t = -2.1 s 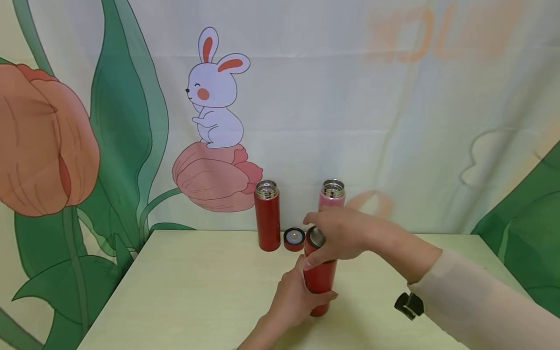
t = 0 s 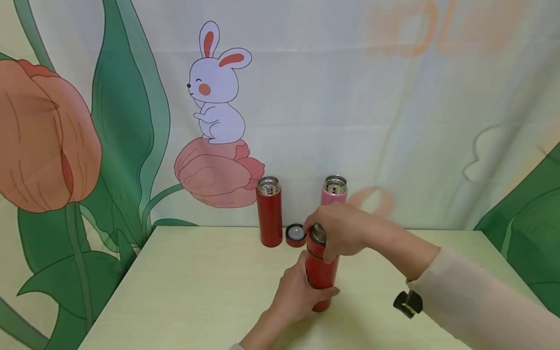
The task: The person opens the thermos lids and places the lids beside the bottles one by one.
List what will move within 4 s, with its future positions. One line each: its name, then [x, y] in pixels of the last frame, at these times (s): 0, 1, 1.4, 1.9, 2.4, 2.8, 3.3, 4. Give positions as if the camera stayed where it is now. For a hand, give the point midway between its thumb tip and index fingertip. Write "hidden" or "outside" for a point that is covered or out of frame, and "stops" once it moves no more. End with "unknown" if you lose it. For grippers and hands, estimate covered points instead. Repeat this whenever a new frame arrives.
red thermos lid: [318, 240] [319, 238] [321, 234] [327, 222] [339, 219] [348, 226] [355, 243] [355, 261]
right hand: [308, 237] [310, 238] [308, 236] [310, 223] [318, 220] [326, 226] [333, 236] [334, 251]

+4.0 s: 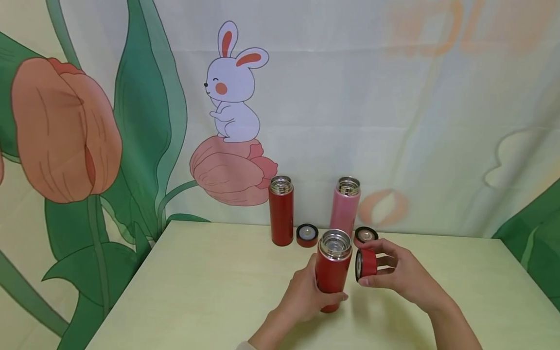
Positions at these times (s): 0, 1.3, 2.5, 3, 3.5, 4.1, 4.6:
red thermos bottle: [332, 274] [331, 274] [295, 252] [281, 243] [276, 239] stops
red thermos lid: [367, 264] [365, 279] [344, 277] [324, 269] [311, 261] [307, 259] [304, 259]
left hand: [327, 263] [323, 269] [296, 246] [281, 239] [276, 236] stops
right hand: [345, 253] [344, 265] [327, 266] [310, 259] [299, 252] [296, 250] [293, 250]

